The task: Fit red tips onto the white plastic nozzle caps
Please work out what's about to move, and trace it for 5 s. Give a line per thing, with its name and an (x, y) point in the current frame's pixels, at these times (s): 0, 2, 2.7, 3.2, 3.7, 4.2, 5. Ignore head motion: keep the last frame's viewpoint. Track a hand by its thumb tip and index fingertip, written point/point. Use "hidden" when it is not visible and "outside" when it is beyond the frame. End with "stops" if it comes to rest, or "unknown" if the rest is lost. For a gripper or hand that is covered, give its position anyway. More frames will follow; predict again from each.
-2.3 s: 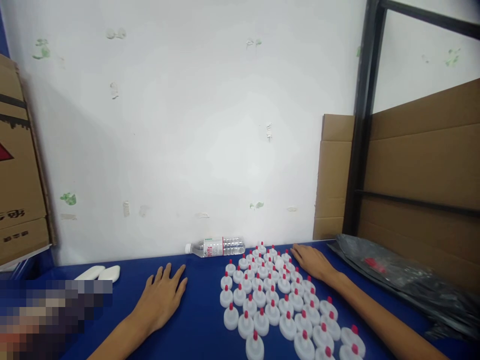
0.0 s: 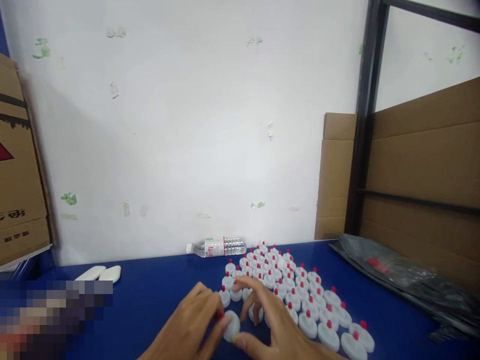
white plastic nozzle cap: (231, 325) hidden (224, 359) stops
white plastic nozzle cap: (224, 297) (224, 297) (221, 298) (237, 329) (251, 311) (241, 337) (237, 339)
small red nozzle tip: (221, 314) hidden hidden hidden (194, 309) stops
small red nozzle tip: (223, 288) (223, 288) (210, 290) hidden hidden hidden hidden
left hand: (226, 318)/(222, 328) (199, 289)/(197, 299) (215, 292)/(212, 300) (232, 324)/(229, 344) (199, 274)/(184, 289) (198, 305)/(191, 309) (201, 276)/(191, 297)
right hand: (235, 343)/(234, 283) outside (235, 342)/(235, 302) (229, 347)/(229, 315) (248, 308)/(240, 306) (237, 335)/(236, 330) (232, 320)/(225, 293)

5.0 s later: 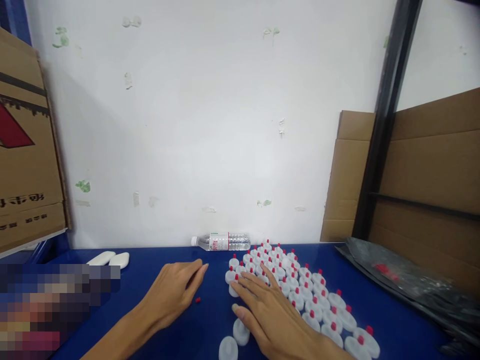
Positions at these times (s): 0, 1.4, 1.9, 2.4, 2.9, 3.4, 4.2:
white plastic nozzle cap: (235, 289) (244, 321) outside stops
white plastic nozzle cap: hidden hidden hidden (258, 306) (246, 328) (241, 337) (255, 313)
left hand: (206, 268)/(195, 288) (201, 275)/(190, 289) (208, 283)/(200, 295) (202, 267)/(195, 281) (232, 322)/(235, 319) (238, 330)/(230, 350) (202, 278)/(198, 284)
right hand: (235, 313)/(229, 287) (245, 338)/(238, 330) (242, 358)/(235, 355) (247, 313)/(244, 292) (243, 335)/(240, 334) (238, 349)/(244, 352) (259, 309)/(244, 310)

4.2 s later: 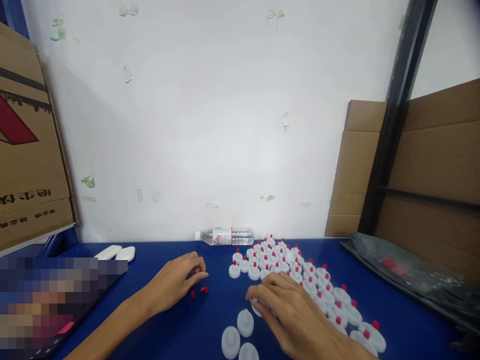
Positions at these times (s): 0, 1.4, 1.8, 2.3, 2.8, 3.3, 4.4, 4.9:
white plastic nozzle cap: (259, 306) hidden hidden (268, 333) stops
white plastic nozzle cap: hidden (242, 291) (247, 320) (257, 278) (237, 285) stops
white plastic nozzle cap: hidden hidden hidden hidden hidden hidden (254, 322) (261, 287)
small red nozzle tip: hidden (244, 282) (240, 309) hidden hidden hidden hidden hidden
left hand: (206, 271)/(203, 277) (216, 274)/(224, 267) (239, 316)/(239, 313) (213, 263)/(198, 291) (209, 273)/(205, 285) (209, 276)/(205, 287) (242, 309)/(232, 338) (215, 272)/(213, 285)
right hand: (262, 302)/(248, 303) (247, 325)/(238, 292) (247, 331)/(246, 327) (266, 291)/(252, 289) (265, 286)/(248, 277) (261, 289)/(261, 299) (253, 329)/(252, 334) (258, 294)/(252, 291)

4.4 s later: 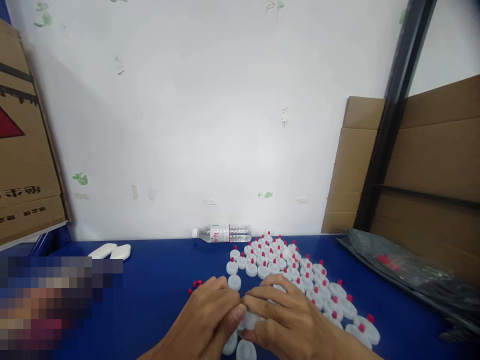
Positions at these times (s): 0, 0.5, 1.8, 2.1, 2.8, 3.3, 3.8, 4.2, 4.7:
white plastic nozzle cap: (251, 319) (259, 283) (250, 303) stops
white plastic nozzle cap: hidden hidden (269, 290) (258, 282) (247, 310) (279, 259) (272, 287) (265, 305) (265, 305)
small red nozzle tip: hidden hidden (272, 287) (249, 287) hidden hidden hidden hidden hidden
left hand: (240, 307)/(229, 336) (212, 269)/(210, 283) (212, 272)/(211, 282) (215, 272)/(217, 285) (242, 290)/(225, 319) (213, 254)/(201, 284) (212, 268)/(210, 276) (211, 269)/(212, 272) (214, 277)/(216, 279)
right hand: (251, 326)/(249, 331) (256, 291)/(249, 288) (268, 296)/(267, 285) (259, 286)/(250, 271) (245, 317)/(245, 297) (274, 256)/(266, 252) (265, 282)/(269, 282) (263, 274)/(270, 288) (260, 277)/(257, 277)

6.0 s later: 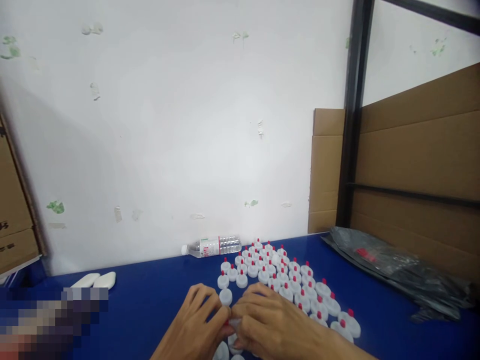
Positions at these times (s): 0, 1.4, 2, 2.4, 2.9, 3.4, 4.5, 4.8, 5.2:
white plastic nozzle cap: (236, 324) hidden hidden hidden hidden (250, 301) stops
white plastic nozzle cap: hidden (239, 286) (239, 305) (237, 300) (236, 291) (236, 297) stops
white plastic nozzle cap: hidden hidden hidden hidden hidden hidden (222, 298) (221, 297) (242, 260)
small red nozzle tip: hidden hidden (228, 299) (214, 295) (199, 292) hidden hidden hidden hidden
left hand: (226, 323)/(226, 332) (199, 283)/(204, 293) (222, 316)/(224, 298) (210, 306)/(206, 329) (204, 292)/(202, 302) (204, 297)/(206, 301) (210, 301)/(215, 303) (214, 289)/(210, 317) (216, 293)/(211, 313)
right hand: (234, 342)/(241, 347) (241, 299)/(231, 284) (236, 316)/(234, 316) (245, 307)/(235, 321) (240, 308)/(229, 287) (238, 284)/(227, 280) (215, 328)/(216, 295) (212, 329)/(215, 303) (231, 266)/(235, 261)

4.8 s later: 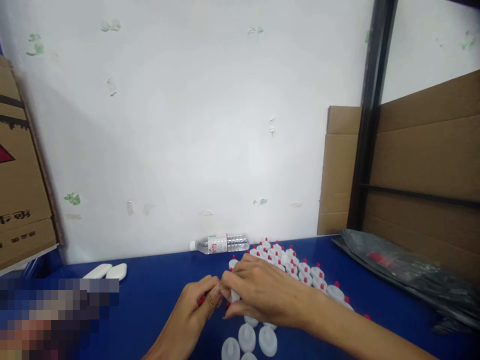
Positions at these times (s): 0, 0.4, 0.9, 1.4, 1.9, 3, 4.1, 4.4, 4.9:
white plastic nozzle cap: (233, 294) (253, 258) (245, 279) (245, 279) hidden hidden hidden hidden hidden
white plastic nozzle cap: (232, 279) (232, 279) (232, 279) (232, 279) (232, 279) (232, 279) (228, 293) (238, 267) (233, 318)
small red nozzle tip: hidden (232, 270) (232, 270) (232, 270) (232, 270) hidden hidden hidden (205, 277)
left hand: (227, 285)/(221, 313) (227, 289)/(222, 309) (229, 304)/(228, 309) (224, 301)/(226, 309) (215, 288)/(217, 294) (209, 281)/(214, 284) (220, 284)/(218, 308) (210, 273)/(205, 290) (205, 277)/(210, 277)
right hand: (224, 325)/(228, 299) (241, 263)/(246, 259) (241, 277)/(249, 285) (242, 278)/(252, 284) (242, 281)/(251, 287) (232, 290)/(225, 279) (232, 296)/(224, 296) (235, 275)/(231, 273) (236, 317)/(231, 332)

